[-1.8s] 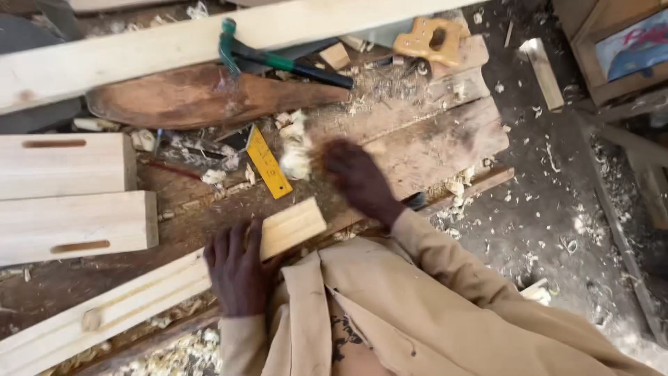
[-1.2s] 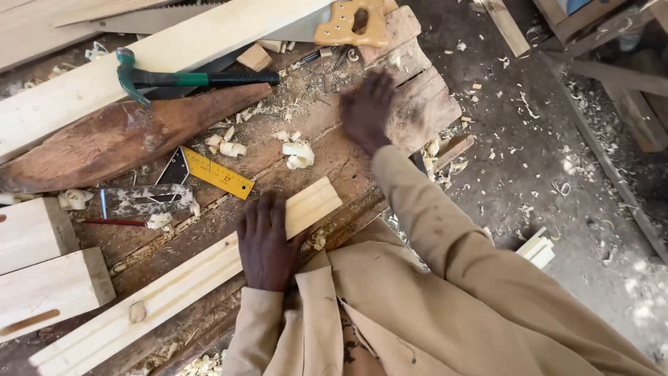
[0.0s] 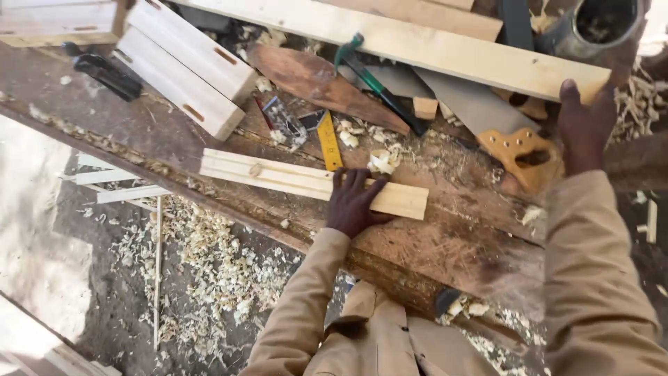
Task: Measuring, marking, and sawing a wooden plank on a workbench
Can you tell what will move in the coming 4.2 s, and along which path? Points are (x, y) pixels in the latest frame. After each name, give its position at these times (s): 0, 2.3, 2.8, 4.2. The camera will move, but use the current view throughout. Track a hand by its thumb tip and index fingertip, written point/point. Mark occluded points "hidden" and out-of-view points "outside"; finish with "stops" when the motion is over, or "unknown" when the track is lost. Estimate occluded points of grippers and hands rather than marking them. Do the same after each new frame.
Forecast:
short grooved wooden plank: (313, 184) (298, 186) (362, 183) (462, 213)
hand saw with wooden handle: (470, 108) hidden outside outside
long pale wooden board: (397, 40) (372, 24) stops
left hand: (396, 217)/(386, 177) (315, 174)/(310, 136) (422, 216)/(438, 188) (544, 284)/(581, 255)

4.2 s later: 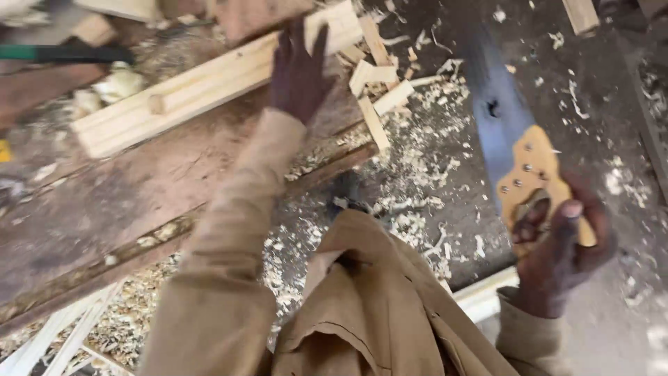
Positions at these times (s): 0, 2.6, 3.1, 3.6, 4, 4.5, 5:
short grooved wooden plank: (219, 81) hidden hidden (223, 68) (210, 73) stops
hand saw with wooden handle: (501, 131) (368, 33) (383, 79) (382, 53) (369, 27) (365, 28) (365, 21)
right hand: (573, 210)/(557, 182) (427, 87)/(417, 72) (446, 140)/(433, 121) (442, 129)/(431, 113) (424, 99)/(414, 81) (417, 100)/(410, 83) (415, 94)/(408, 76)

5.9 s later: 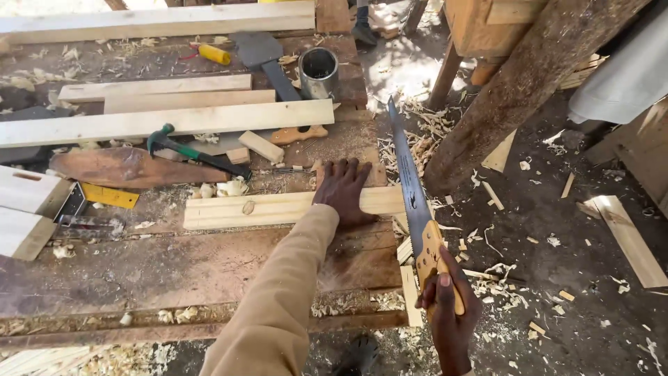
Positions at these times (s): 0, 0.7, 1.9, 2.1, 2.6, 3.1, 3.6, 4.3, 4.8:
hand saw with wooden handle: (414, 204) (413, 205) (431, 293) (416, 216) (417, 213) (418, 230) (422, 263) (413, 197) (428, 294)
right hand: (444, 278)/(442, 250) (440, 276)/(441, 248) outside/(466, 370) (442, 288)/(435, 267) (446, 287)/(440, 269) (443, 317)/(446, 298) (445, 349)/(448, 332) (446, 253)/(439, 232) outside

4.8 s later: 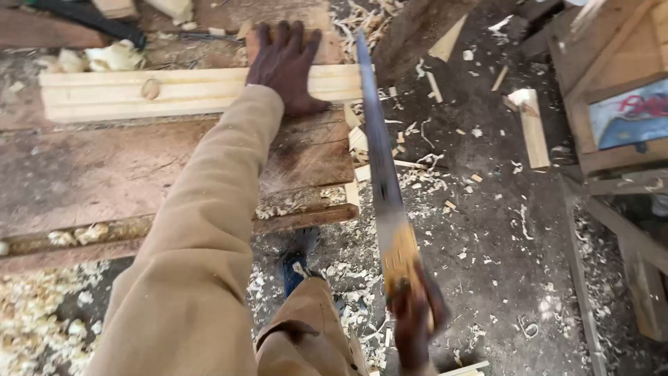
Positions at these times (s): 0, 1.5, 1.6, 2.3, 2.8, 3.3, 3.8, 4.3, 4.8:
short grooved wooden plank: (204, 91) (231, 95) (229, 92) (235, 92) (231, 92) (229, 92) (227, 96) (227, 110) (248, 106)
hand saw with wooden handle: (386, 188) (431, 174) (426, 171) (428, 166) (424, 173) (423, 178) (433, 182) (443, 195) (432, 206)
left hand: (328, 110)/(319, 33) (327, 109)/(317, 86) (331, 108)/(317, 81) (329, 107)/(321, 71) (333, 105)/(321, 70) (334, 105)/(320, 70) (327, 111)/(323, 68) (333, 113)/(327, 97) (338, 111)/(333, 92)
right hand: (420, 288)/(414, 267) (465, 283)/(456, 251) (466, 282)/(455, 250) (465, 273)/(454, 243) (461, 280)/(452, 249) (461, 285)/(450, 253) (472, 292)/(460, 259) (479, 296)/(466, 262) (476, 301)/(463, 270)

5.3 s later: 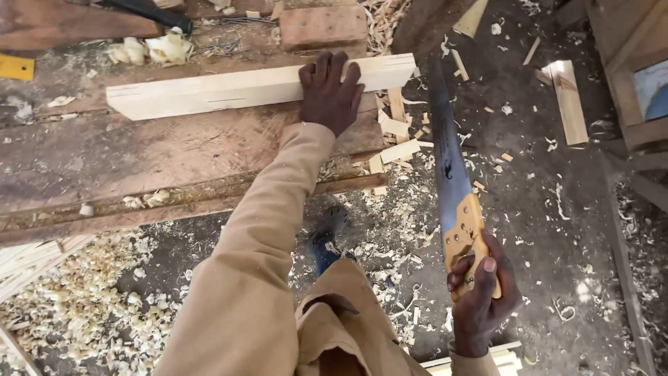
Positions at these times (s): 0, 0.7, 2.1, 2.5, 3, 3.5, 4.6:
short grooved wooden plank: (261, 87) (260, 90) (279, 86) (237, 114) (189, 133) (163, 133) (163, 133)
hand saw with wooden handle: (451, 172) (446, 180) (401, 82) outside outside outside outside
red pencil: outside outside outside outside outside outside (147, 49)
left hand: (359, 86)/(353, 69) (359, 83)/(355, 70) (353, 84)/(358, 61) (297, 120)/(301, 106) (221, 148)/(200, 137) outside outside
right hand: (490, 259)/(480, 236) (483, 262)/(472, 238) (434, 225)/(435, 184) (223, 63)/(220, 43) (230, 43)/(208, 26) (27, 68)/(11, 68) (123, 61)/(120, 54)

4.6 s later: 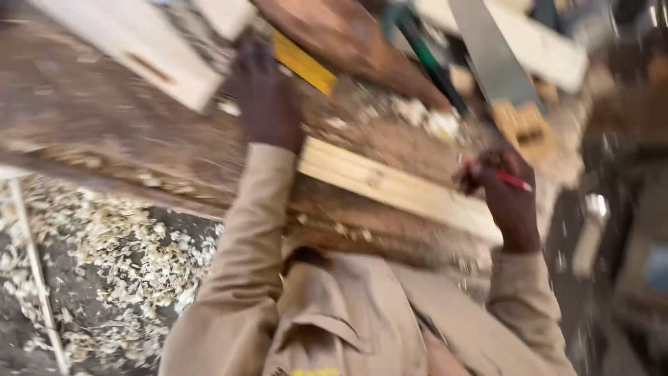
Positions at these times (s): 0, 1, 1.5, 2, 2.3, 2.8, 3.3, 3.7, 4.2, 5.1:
short grooved wooden plank: (397, 190) (426, 198) (407, 189) (426, 195) (423, 195) (425, 194) (422, 193) (421, 202) (419, 183) (422, 181)
yellow try square: (299, 62) (558, 262) (537, 257) (533, 218) (535, 218) (537, 217) (536, 217) (537, 222) (525, 225) (532, 207)
red pencil: (501, 176) (561, 299) (561, 305) (579, 272) (618, 270) (600, 247) (569, 235) (605, 253) (583, 248) (582, 217)
left hand: (291, 84)/(267, 40) (522, 282)/(543, 252) (491, 234)/(499, 217) (527, 255)/(551, 230) (527, 247)/(550, 229) (530, 246)/(552, 228) (526, 250)/(552, 230) (522, 248)/(550, 231) (519, 247)/(532, 236) (538, 222)/(535, 209)
right hand: (471, 170)/(475, 166) (548, 276)/(552, 269) (551, 288)/(544, 279) (576, 249)/(560, 247) (613, 252)/(596, 244) (596, 249)/(586, 243) (568, 256)/(574, 240) (591, 272)/(593, 253) (549, 249)/(578, 238) (585, 221)/(567, 215)

